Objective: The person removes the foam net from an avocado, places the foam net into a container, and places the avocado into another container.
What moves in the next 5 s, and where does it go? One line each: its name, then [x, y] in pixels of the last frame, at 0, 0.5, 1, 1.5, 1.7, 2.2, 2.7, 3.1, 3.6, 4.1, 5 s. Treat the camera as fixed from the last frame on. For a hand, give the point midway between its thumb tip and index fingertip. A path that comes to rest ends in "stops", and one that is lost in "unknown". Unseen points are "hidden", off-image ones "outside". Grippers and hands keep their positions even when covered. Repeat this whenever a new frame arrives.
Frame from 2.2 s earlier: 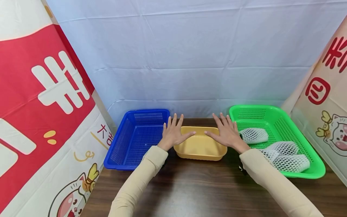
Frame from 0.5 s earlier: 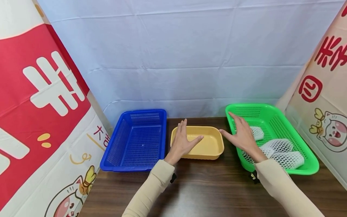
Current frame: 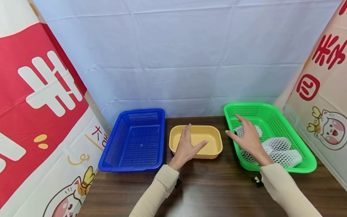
left hand: [202, 132] [208, 137] [215, 142] [223, 147] [225, 148] [232, 152] [238, 152] [244, 153] [247, 154] [251, 153] unknown
right hand: [235, 122] [243, 125] [250, 130] [257, 132] [259, 133] [262, 137] [260, 143] [260, 146] [258, 150] [256, 154] [256, 155]

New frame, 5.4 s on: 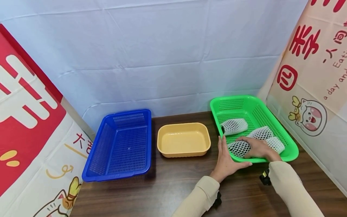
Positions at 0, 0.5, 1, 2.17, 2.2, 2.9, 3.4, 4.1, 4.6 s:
dark green avocado: [240, 148] [240, 148] [241, 148] [242, 147] [242, 147] [243, 146] [243, 143] [245, 141] [245, 139]
white foam net sleeve: [240, 148] [240, 148] [240, 148] [242, 147] [242, 147] [243, 146] [243, 143] [244, 141] [244, 139]
right hand: [244, 149] [244, 149] [244, 149] [245, 147] [245, 147] [246, 145] [248, 143] [249, 139] [249, 137]

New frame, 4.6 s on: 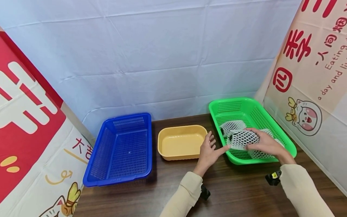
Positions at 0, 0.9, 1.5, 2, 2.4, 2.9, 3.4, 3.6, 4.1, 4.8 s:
dark green avocado: [244, 139] [232, 140] [224, 142] [220, 143] [216, 144] [214, 146] [209, 150] [207, 152] [199, 159] [193, 170]
white foam net sleeve: [243, 139] [232, 140] [224, 142] [220, 143] [217, 144] [215, 146] [210, 150] [208, 152] [200, 159] [194, 170]
left hand: [223, 138] [224, 140] [224, 140] [221, 141] [218, 141] [215, 142] [210, 147] [207, 149] [200, 156] [193, 168]
right hand: [248, 137] [235, 139] [227, 142] [223, 143] [220, 142] [221, 142] [217, 149] [215, 151] [209, 158] [202, 169]

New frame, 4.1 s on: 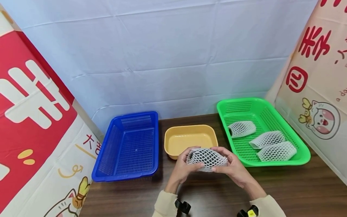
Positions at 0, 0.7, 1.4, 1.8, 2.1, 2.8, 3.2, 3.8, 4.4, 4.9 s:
dark green avocado: [205, 159] [199, 170] [196, 178] [196, 181] [195, 182] [195, 182] [194, 181] [193, 178] stops
white foam net sleeve: [207, 159] [200, 170] [197, 178] [197, 181] [196, 182] [196, 182] [195, 181] [193, 178] stops
left hand: [207, 156] [200, 169] [197, 176] [196, 178] [195, 179] [195, 181] [192, 179] [180, 173] [184, 177] [189, 176]
right hand: [215, 159] [208, 170] [205, 176] [204, 178] [203, 180] [203, 181] [208, 178] stops

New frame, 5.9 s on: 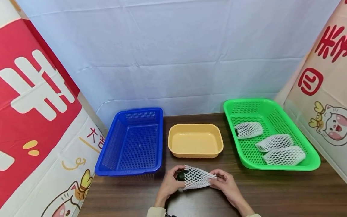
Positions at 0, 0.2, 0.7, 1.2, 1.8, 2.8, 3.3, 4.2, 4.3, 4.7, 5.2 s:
dark green avocado: [190, 177] [188, 177] [187, 177] [185, 177] [178, 179] [157, 149] [145, 125] [143, 124] [143, 124] [146, 131] [149, 136]
white foam net sleeve: [198, 178] [200, 177] [201, 178] [202, 178] [207, 177] [205, 153] [200, 139] [193, 136] [192, 137] [191, 140] [190, 141]
left hand: [190, 176] [189, 175] [189, 176] [189, 175] [182, 176] [162, 148] [149, 123] [147, 123] [148, 124] [152, 131] [154, 135]
right hand: [213, 177] [215, 177] [213, 173] [212, 175] [220, 171] [217, 153] [211, 137] [200, 134] [200, 134] [198, 137] [198, 139]

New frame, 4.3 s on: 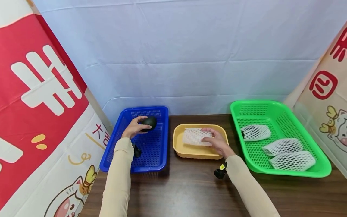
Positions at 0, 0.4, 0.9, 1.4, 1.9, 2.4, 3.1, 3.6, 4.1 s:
dark green avocado: [149, 123] [151, 130] [154, 134] [153, 135] [152, 134] stops
left hand: [153, 122] [156, 129] [159, 133] [158, 134] [157, 132] [156, 128] [156, 121] [160, 113] [165, 108]

